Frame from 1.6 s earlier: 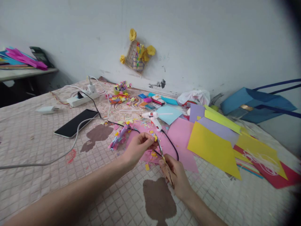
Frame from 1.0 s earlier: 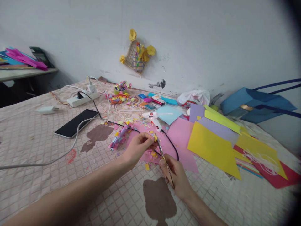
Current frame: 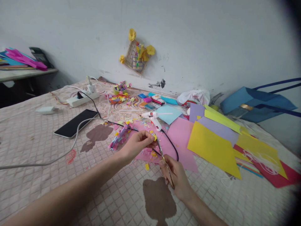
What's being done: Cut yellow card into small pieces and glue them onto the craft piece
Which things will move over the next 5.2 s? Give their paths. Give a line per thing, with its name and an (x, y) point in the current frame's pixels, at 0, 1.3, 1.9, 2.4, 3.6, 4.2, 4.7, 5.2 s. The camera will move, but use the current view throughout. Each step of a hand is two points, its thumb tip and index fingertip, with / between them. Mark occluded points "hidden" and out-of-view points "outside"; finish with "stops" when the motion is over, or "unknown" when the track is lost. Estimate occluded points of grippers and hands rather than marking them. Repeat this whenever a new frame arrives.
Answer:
gold-handled scissors: (164, 159) (164, 159) (163, 159) (163, 159) (171, 152) (175, 150) (173, 152) (166, 156)
small yellow card piece: (155, 137) (155, 137) (155, 137) (154, 137) (167, 159) (166, 155) (164, 157) (156, 139)
left hand: (156, 138)/(153, 141) (156, 139)/(153, 142) (155, 138)/(153, 142) (155, 138)/(154, 142) (166, 157)/(167, 159) (166, 156)/(164, 158) (165, 159)/(161, 161) (157, 139)/(154, 142)
right hand: (158, 161)/(163, 170) (159, 160)/(162, 170) (158, 161)/(162, 170) (158, 160)/(161, 169) (168, 160)/(168, 164) (168, 155)/(168, 160) (165, 157)/(167, 162) (163, 162)/(166, 171)

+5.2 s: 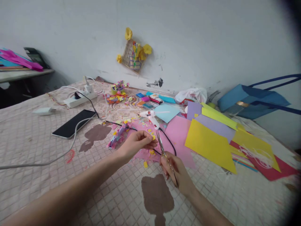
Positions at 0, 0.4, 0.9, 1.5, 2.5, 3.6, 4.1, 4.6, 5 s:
gold-handled scissors: (164, 154) (164, 158) (164, 158) (164, 158) (164, 156) (163, 157) (169, 150) (168, 152) (170, 149)
small yellow card piece: (153, 137) (154, 138) (154, 138) (154, 138) (154, 138) (154, 138) (159, 151) (159, 159) (161, 154)
left hand: (155, 137)/(152, 141) (154, 138)/(152, 141) (154, 138)/(152, 141) (154, 138)/(151, 141) (154, 138)/(152, 141) (155, 138)/(153, 142) (160, 151)/(157, 153) (161, 156)/(158, 159) (163, 156)/(159, 159)
right hand: (160, 159)/(163, 168) (159, 160)/(166, 169) (159, 160)/(165, 169) (159, 159)/(165, 168) (160, 160)/(163, 169) (158, 159)/(164, 168) (162, 155)/(166, 162) (163, 159)/(164, 162) (164, 156)/(165, 159)

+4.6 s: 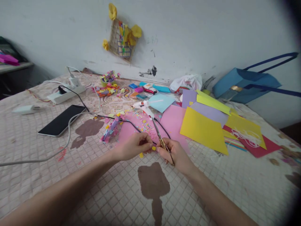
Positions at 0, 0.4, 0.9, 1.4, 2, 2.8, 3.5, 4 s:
gold-handled scissors: (162, 141) (164, 138) (164, 137) (160, 143) (158, 146) stops
small yellow card piece: (154, 148) (155, 143) (155, 143) (148, 129) (147, 128) stops
left hand: (155, 146)/(153, 148) (157, 145)/(154, 148) (156, 143)/(153, 146) (148, 130)/(146, 133) (147, 129)/(145, 131) stops
right hand: (157, 148)/(159, 150) (158, 145)/(159, 148) (158, 143)/(159, 147) (156, 146)/(160, 155) (153, 148)/(160, 157) stops

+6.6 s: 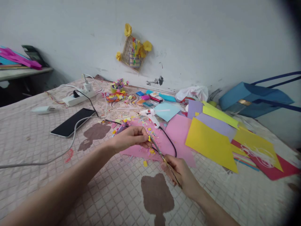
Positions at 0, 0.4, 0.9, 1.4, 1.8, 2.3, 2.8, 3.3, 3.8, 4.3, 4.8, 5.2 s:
gold-handled scissors: (164, 159) (165, 160) (167, 161) (168, 162) (168, 161) (170, 151) (172, 147) (171, 148) (172, 146) (173, 146) (164, 158) (164, 157)
small yellow card piece: (150, 139) (149, 141) (149, 143) (149, 143) (149, 143) (156, 141) (162, 149) (164, 153) (160, 151) (162, 150) (154, 136) (153, 136)
left hand: (150, 139)/(147, 140) (150, 141)/(147, 141) (149, 143)/(147, 143) (149, 144)/(147, 143) (149, 144)/(147, 143) (155, 141)/(154, 142) (161, 149)/(160, 152) (164, 153)/(161, 152) (162, 150)/(158, 153) (162, 150)/(158, 152) (154, 137)/(152, 140) (153, 137)/(151, 139)
right hand: (160, 163)/(167, 173) (163, 162)/(166, 173) (166, 163)/(170, 174) (166, 165)/(174, 175) (165, 165)/(173, 175) (166, 154)/(166, 162) (165, 151)/(164, 154) (165, 154)/(164, 156) (165, 152)/(164, 156) (166, 150)/(166, 157) (160, 158)/(164, 168) (159, 160)/(165, 169)

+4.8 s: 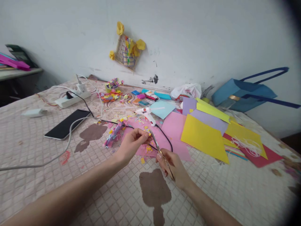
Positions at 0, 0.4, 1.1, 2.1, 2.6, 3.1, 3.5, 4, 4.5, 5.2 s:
gold-handled scissors: (160, 154) (160, 153) (159, 152) (164, 153) (163, 153) (171, 141) (177, 137) (166, 147) (163, 146) (164, 146)
small yellow card piece: (142, 160) (142, 160) (142, 160) (142, 160) (142, 160) (142, 160) (142, 160) (144, 160) (152, 151) (154, 151)
left hand: (150, 135)/(148, 137) (149, 134)/(147, 137) (148, 134)/(146, 137) (149, 134)/(147, 137) (147, 133)/(145, 135) (132, 138)/(131, 142) (138, 135)/(138, 137) (145, 161)/(147, 163) (152, 152)/(152, 152) (157, 153)/(153, 155)
right hand: (156, 155)/(160, 164) (155, 156)/(162, 164) (155, 155)/(161, 164) (160, 156)/(165, 164) (160, 155)/(167, 164) (170, 143)/(171, 153) (182, 137)/(173, 146) (169, 148)/(161, 157) (157, 155)/(156, 156) (157, 152)/(158, 155)

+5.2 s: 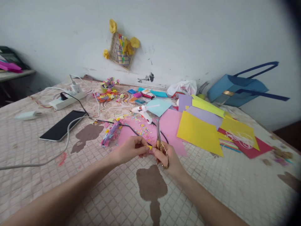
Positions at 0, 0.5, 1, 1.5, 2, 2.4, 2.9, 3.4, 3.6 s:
small yellow card piece: (150, 148) (151, 147) (150, 150) (150, 148) (151, 148) (151, 148) (151, 148) (150, 143) (146, 137)
left hand: (152, 150)/(148, 151) (151, 146)/(150, 149) (151, 148)/(148, 151) (151, 149)/(149, 151) (152, 148)/(149, 150) (152, 148)/(148, 151) (153, 148)/(150, 151) (150, 143)/(148, 147) (146, 137)/(144, 141)
right hand: (152, 148)/(154, 151) (153, 147)/(154, 150) (152, 148)/(153, 152) (153, 148)/(154, 151) (153, 149)/(154, 151) (152, 150)/(153, 154) (153, 149)/(154, 152) (156, 145)/(157, 153) (154, 147)/(155, 157)

